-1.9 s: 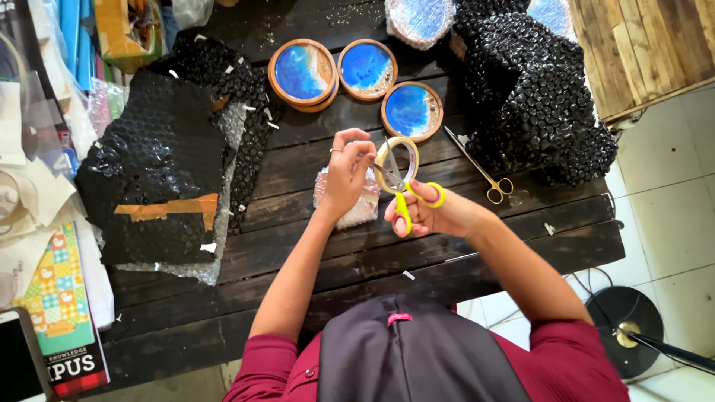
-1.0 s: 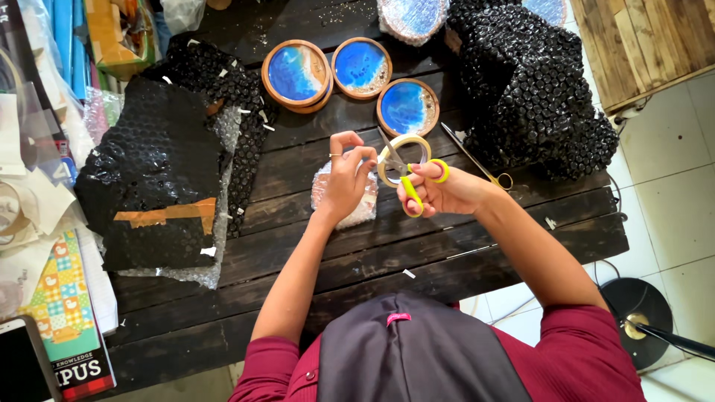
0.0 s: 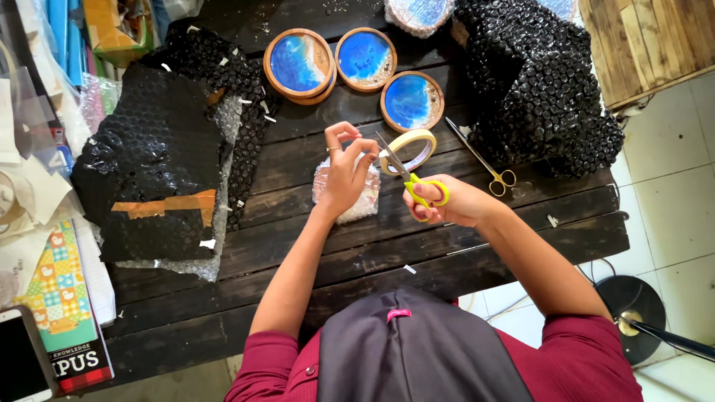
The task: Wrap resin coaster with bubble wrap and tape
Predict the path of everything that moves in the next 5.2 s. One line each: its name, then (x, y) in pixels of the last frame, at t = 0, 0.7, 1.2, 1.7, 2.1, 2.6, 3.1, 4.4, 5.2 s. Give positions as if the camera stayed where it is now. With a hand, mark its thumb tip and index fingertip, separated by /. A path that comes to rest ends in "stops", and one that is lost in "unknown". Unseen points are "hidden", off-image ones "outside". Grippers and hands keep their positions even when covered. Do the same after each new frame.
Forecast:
yellow-handled scissors: (410, 180) (413, 172) (432, 135) stops
cream tape roll: (408, 152) (424, 154) stops
coaster in clear bubble wrap: (349, 192) (349, 192) (349, 192) (349, 192) (349, 192) (345, 186) (335, 174) (338, 167) (337, 168)
small piece of white tape: hidden (368, 152) (358, 144) (359, 143) (354, 218) (352, 231) hidden hidden hidden
left hand: (376, 152)/(374, 153) (360, 146)/(363, 150) (351, 138)/(357, 144) (353, 139)/(358, 147) (325, 132)/(331, 121) (340, 155)/(346, 154) (310, 181)/(310, 173) (337, 188)/(329, 180) (342, 188)/(330, 179)
right hand: (409, 183)/(408, 204) (421, 170)/(391, 195) (437, 164)/(449, 147) (363, 145)/(365, 141) (367, 216)/(354, 218) (354, 226)/(353, 230) (369, 177)/(364, 178) (341, 175)/(352, 170) (340, 180)/(346, 174)

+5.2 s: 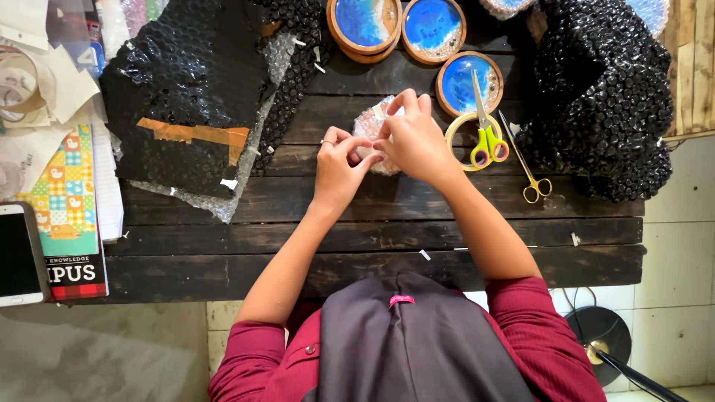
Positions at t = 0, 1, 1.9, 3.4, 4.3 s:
left hand: (381, 157)/(371, 145) (379, 153)/(370, 147) (369, 148)/(370, 139) (364, 149)/(347, 135) (367, 147)/(362, 117)
right hand: (380, 148)/(388, 144) (383, 145)/(396, 138) (417, 101)/(421, 97) (417, 160)/(427, 126) (412, 148)/(427, 124)

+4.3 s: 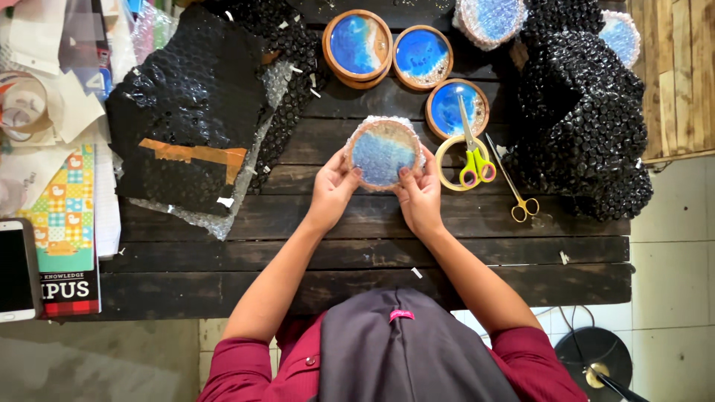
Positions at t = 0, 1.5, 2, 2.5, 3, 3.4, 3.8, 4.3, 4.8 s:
coaster in clear bubble wrap: (383, 154) outside (508, 0) (501, 8) stops
small black bubble wrap sheet: (296, 63) (296, 63) (296, 63) (296, 63) (296, 63) (296, 63) (296, 63) (254, 82) (279, 105)
black and clear bubble wrap sheets with brown tape: (192, 113) (192, 113) (192, 113) (192, 113) (189, 117) (162, 119) (162, 122) (162, 130) (156, 134)
left hand: (361, 167)/(357, 140) (327, 152)/(354, 137) (329, 153)/(355, 137) (342, 159)/(355, 141) (264, 133)/(275, 129) (192, 118)/(194, 82) (211, 131)/(190, 103) (213, 136)/(191, 113) (214, 140)/(195, 117)
right hand: (405, 168)/(418, 146) (524, 12)/(526, 19) (515, 22)/(518, 28) (384, 86)/(383, 75) (301, 161)/(288, 149) (284, 163)/(285, 127) (277, 140)/(280, 113) (260, 105)/(288, 96) (297, 82)/(295, 78)

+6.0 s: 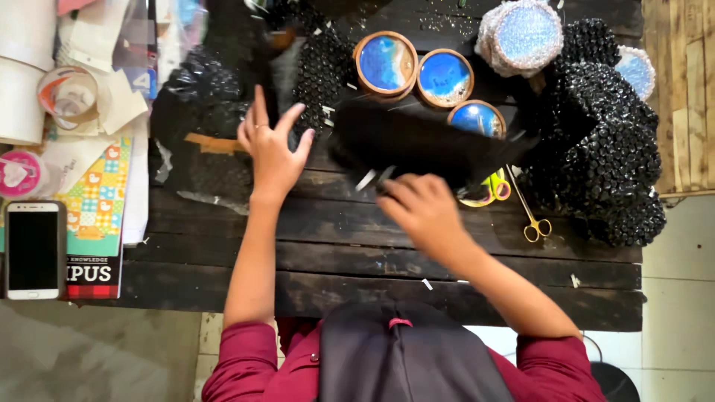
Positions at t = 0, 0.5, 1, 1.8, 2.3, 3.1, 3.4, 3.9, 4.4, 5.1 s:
small black bubble wrap sheet: (419, 143) (388, 164) (379, 171) (380, 172) (379, 169) (376, 172) (377, 169) (381, 169) stops
black and clear bubble wrap sheets with brown tape: (218, 112) (236, 118) stops
left hand: (310, 133)/(300, 109) (343, 177)/(351, 171) (347, 192)/(346, 185) (354, 200)/(358, 195) (358, 200)/(358, 197) (345, 192)/(342, 188) (337, 186)/(331, 182) (345, 188)/(346, 180) (350, 192)/(344, 190) (347, 192)/(329, 181)
right hand: (385, 203)/(379, 200) (370, 240)/(368, 221) (374, 220)/(368, 215) (365, 191)/(365, 189) (367, 192)/(368, 193) (405, 196)/(409, 197) (448, 204)/(448, 200) (498, 235)/(490, 228) (460, 208)/(454, 201) (356, 188)/(359, 183)

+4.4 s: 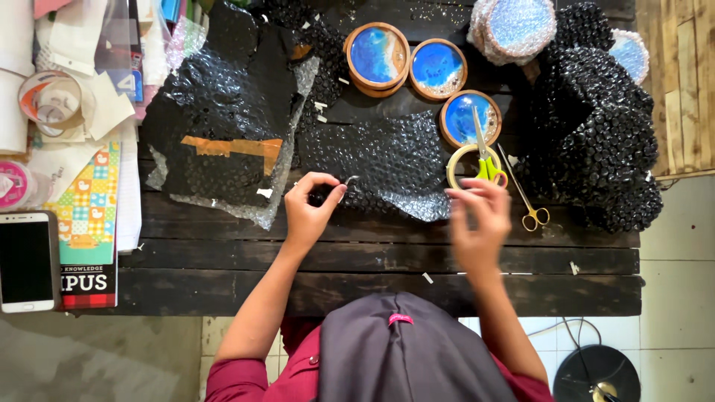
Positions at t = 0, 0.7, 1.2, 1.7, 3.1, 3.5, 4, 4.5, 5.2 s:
left hand: (344, 186)/(337, 184) (341, 186)/(322, 176) (346, 190)/(332, 180) (346, 194)/(336, 183) (345, 194)/(336, 182) (347, 194)/(339, 172) (342, 192)/(335, 173) (338, 192)/(331, 181) (350, 193)/(338, 176)
right hand: (455, 198)/(448, 191) (349, 182)/(352, 177) (351, 186)/(352, 180) (354, 185)/(356, 182) (354, 188)/(355, 185) (355, 189)/(357, 187) (353, 186)/(354, 185) (363, 185)/(364, 181) (380, 174)/(383, 175)

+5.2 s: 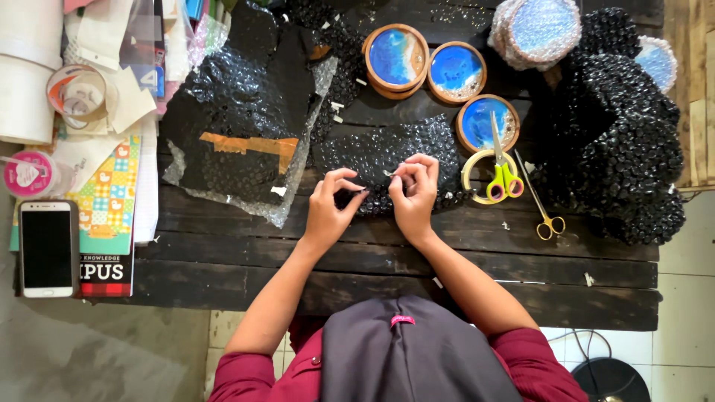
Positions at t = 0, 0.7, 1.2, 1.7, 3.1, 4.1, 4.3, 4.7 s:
yellow-handled scissors: (500, 166) (500, 166) (503, 164) (504, 188) (525, 211) (515, 215) stops
small black bubble wrap sheet: (387, 161) (406, 183) (411, 187) (408, 195) (391, 178) stops
wooden coaster with blue resin: (397, 58) (397, 58) (397, 58) (397, 58) (398, 57) (390, 211) (402, 178) (392, 178)
left hand: (366, 193)/(355, 175) (367, 247)/(368, 231) (395, 213)/(373, 167) (381, 224)/(377, 174) (402, 99)/(407, 83) (382, 177)/(388, 176) (364, 179)/(359, 154) (384, 201)/(368, 166)
right hand: (397, 176)/(399, 176) (512, 237)/(501, 233) (487, 186)/(514, 159) (484, 198)/(511, 179) (493, 208)/(494, 196) (405, 207)/(405, 176) (430, 184)/(439, 164) (407, 196)/(427, 185)

